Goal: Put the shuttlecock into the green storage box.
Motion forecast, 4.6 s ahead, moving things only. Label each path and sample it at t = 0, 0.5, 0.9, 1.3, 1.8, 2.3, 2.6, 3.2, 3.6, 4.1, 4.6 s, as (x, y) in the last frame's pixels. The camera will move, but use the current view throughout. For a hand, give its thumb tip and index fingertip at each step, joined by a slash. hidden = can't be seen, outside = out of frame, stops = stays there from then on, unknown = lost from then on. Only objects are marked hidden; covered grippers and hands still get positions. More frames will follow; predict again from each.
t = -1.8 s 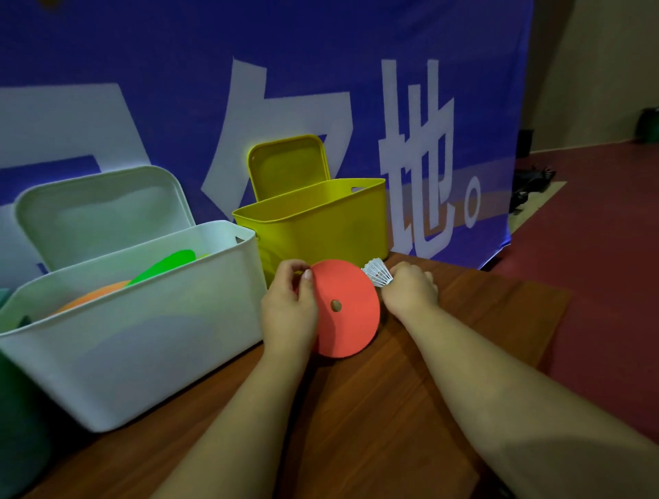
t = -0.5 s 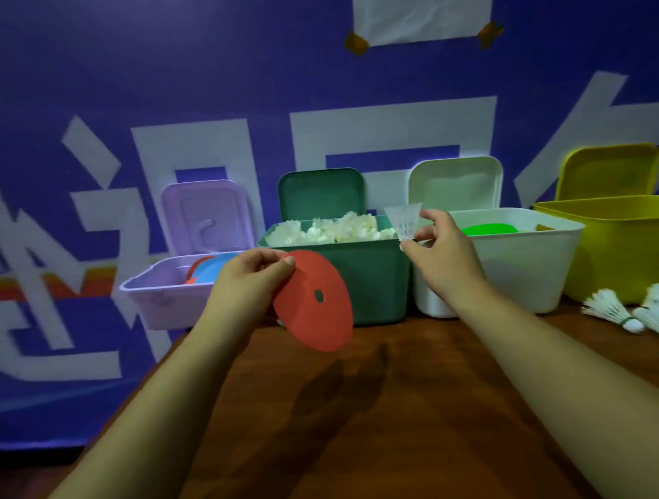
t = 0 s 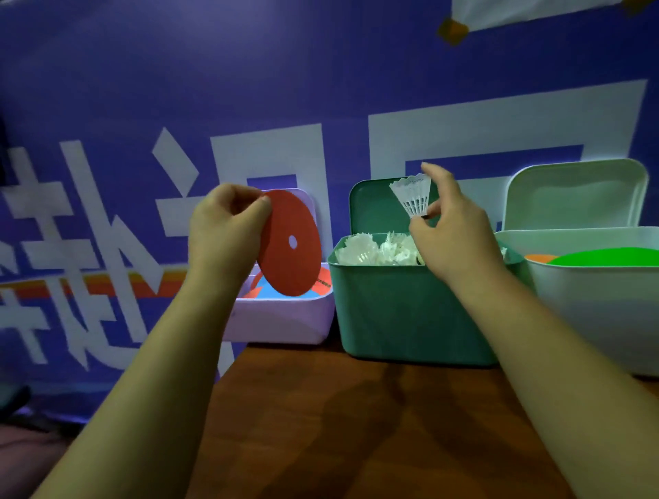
white plastic shuttlecock: (413, 196) (396, 221) (404, 210) (470, 189) (477, 223) (479, 233) (481, 228) (483, 230) (484, 227) (479, 231) (477, 250)
left hand: (262, 199)/(266, 195) (271, 208)/(273, 204) (297, 258)/(296, 268) (373, 233)/(382, 231) (398, 250)/(397, 237) (351, 248)/(360, 235) (357, 247)/(370, 240) (455, 246)/(435, 253) (409, 229)/(390, 225) (409, 233)/(399, 237) (434, 237)/(431, 238)
right hand: (422, 217)/(427, 162) (402, 242)/(407, 195) (401, 230)/(413, 204) (474, 200)/(473, 199) (484, 232)/(469, 229) (493, 243)/(491, 257) (491, 249)/(479, 248) (501, 248)/(481, 245) (509, 235)/(490, 223) (506, 248)/(497, 257) (507, 242)/(482, 228)

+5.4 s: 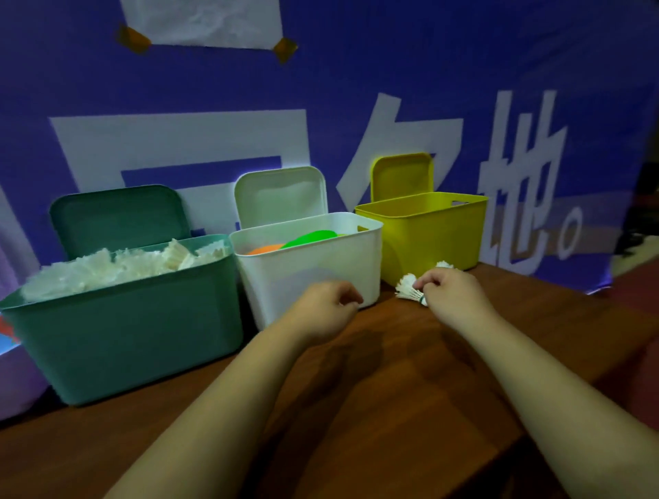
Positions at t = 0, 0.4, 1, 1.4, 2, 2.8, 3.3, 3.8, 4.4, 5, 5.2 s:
white feather shuttlecock: (409, 288) (409, 288) (419, 298) (359, 295) (116, 228) (132, 235) (129, 207) (175, 235) hidden hidden hidden
white feather shuttlecock: hidden (446, 296) (445, 291) (413, 266) (231, 233) (192, 233) (205, 247) stops
left hand: (354, 305)/(360, 302) (416, 296)/(402, 286) (417, 293)/(417, 297) (360, 298)/(358, 300) (102, 232)/(108, 229) (120, 239)/(122, 238) (110, 209)/(120, 208) (141, 229)/(148, 224) (153, 239)/(182, 240) (192, 244)/(226, 224) (296, 269)/(323, 260)
right hand: (431, 287)/(415, 290) (455, 288)/(471, 284) (450, 300)/(457, 281) (412, 279)/(431, 239) (219, 246)/(229, 248) (198, 227)/(187, 217) (225, 231)/(204, 230) (229, 224)/(207, 226) (237, 226)/(217, 226) (285, 227)/(260, 225) (369, 246)/(350, 246)

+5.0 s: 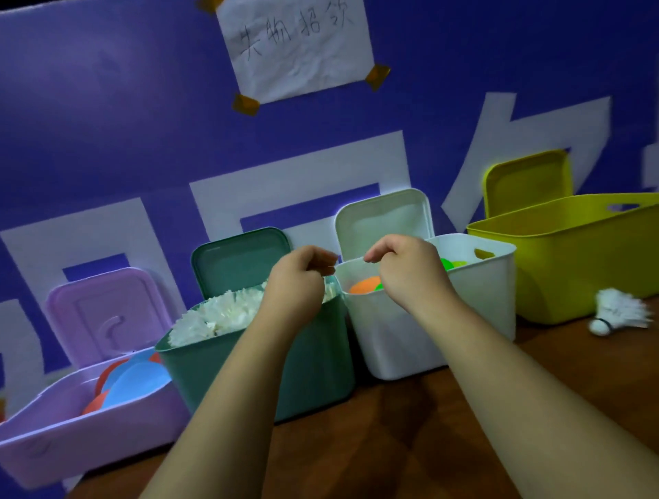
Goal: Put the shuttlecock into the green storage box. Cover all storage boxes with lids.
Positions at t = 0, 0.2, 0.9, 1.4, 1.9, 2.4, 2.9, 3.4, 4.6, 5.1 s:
white feather shuttlecock: (618, 312) (618, 312) (618, 312) (605, 320) (507, 296) (311, 242) (307, 282) (307, 282) hidden hidden
left hand: (304, 286)/(334, 263) (414, 310)/(447, 298) (567, 381)/(570, 375) (570, 384)/(571, 374) (487, 316)/(492, 323) (239, 301)/(249, 304) (252, 313)/(263, 315) (256, 350)/(265, 346) (182, 318)/(197, 316) (91, 309)/(105, 304)
right hand: (397, 262)/(369, 262) (506, 279)/(480, 281) (617, 336)/outside (607, 330)/(621, 310) (526, 301)/(524, 310) (324, 255)/(320, 248) (321, 296)/(314, 291) (348, 302)/(336, 305) (247, 280)/(245, 292) (184, 243)/(179, 257)

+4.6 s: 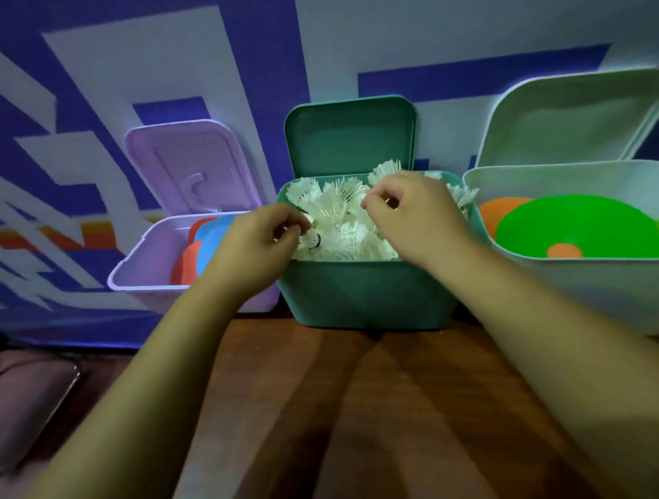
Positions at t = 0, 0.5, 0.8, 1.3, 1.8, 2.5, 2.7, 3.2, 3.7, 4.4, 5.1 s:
purple lid with handle: (193, 168) (193, 168) (193, 168) (193, 168) (194, 166) (170, 169) (171, 185) (206, 254) (209, 251) (195, 250) (191, 247)
left hand: (291, 228)/(308, 229) (212, 245)/(228, 242) (107, 227)/(133, 229) (40, 238)/(57, 239) (44, 211)/(55, 213) (76, 174)/(89, 190) (85, 186)/(98, 202) (112, 264)/(110, 272) (124, 257)/(122, 281) (115, 258)/(117, 288) (115, 255)/(114, 279)
right hand: (375, 198)/(368, 212) (317, 152)/(309, 174) (232, 138)/(213, 150) (136, 148)/(123, 144) (133, 143)/(140, 127) (154, 104)/(142, 87) (159, 127)/(145, 111) (212, 252)/(245, 245) (203, 263)/(245, 236) (193, 270)/(234, 237) (192, 269)/(236, 237)

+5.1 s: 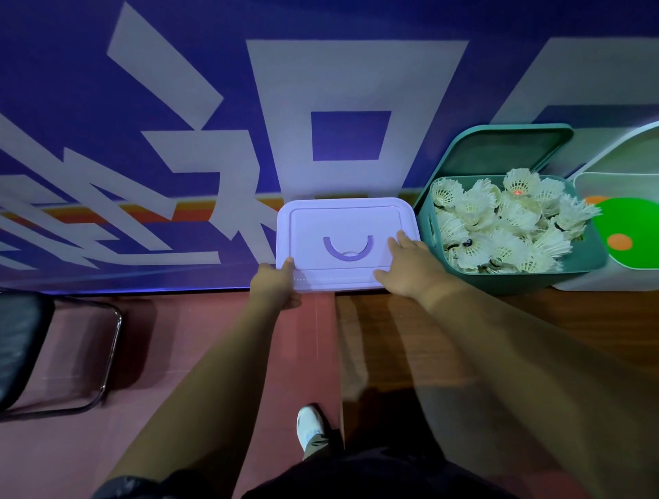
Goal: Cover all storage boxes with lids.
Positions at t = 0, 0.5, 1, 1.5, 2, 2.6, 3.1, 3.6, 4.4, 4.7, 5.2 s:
green box lid: (499, 150) (499, 150) (499, 150) (520, 133) (543, 169) (511, 218) (500, 224) (499, 222) (501, 228) (501, 233) (495, 228)
left hand: (291, 258)/(280, 274) (290, 255)/(259, 258) (404, 227)/(387, 218) (449, 219)/(430, 235) (468, 177)/(477, 171) (473, 241)/(439, 240) (458, 252)/(436, 258) (458, 236)/(441, 217) (462, 231)/(439, 215) (458, 235)/(436, 219) (452, 228)/(433, 230)
right hand: (375, 272)/(392, 236) (386, 244)/(387, 228) (508, 141)/(500, 110) (582, 78)/(563, 89) outside/(653, 162) (596, 238)/(595, 218) (585, 243)/(596, 230) (577, 237)/(596, 225) (523, 185)/(523, 168) (508, 189)/(506, 177) (522, 178)/(515, 169)

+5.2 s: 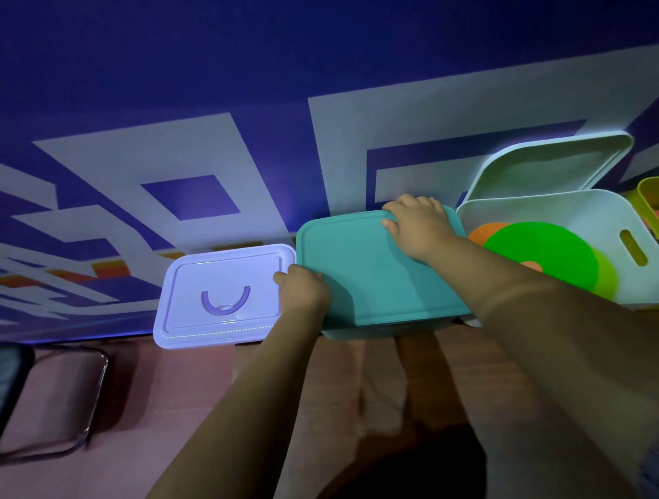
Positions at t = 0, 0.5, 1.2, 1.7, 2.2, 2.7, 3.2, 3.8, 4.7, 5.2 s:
left hand: (313, 276)/(301, 278) (313, 273)/(299, 274) (311, 281)/(302, 277) (312, 273)/(300, 281) (306, 277)/(295, 287) (306, 276)/(294, 283) (329, 273)/(282, 267) (385, 302)/(336, 268) (381, 301)/(329, 269) (491, 275)/(462, 262)
right hand: (386, 218)/(387, 206) (391, 212)/(388, 213) (394, 210)/(390, 212) (381, 212)/(387, 215) (371, 221)/(378, 224) (370, 219)/(372, 223) (384, 240)/(386, 217) (421, 295)/(423, 262) (432, 311)/(423, 285) (574, 168)/(552, 138)

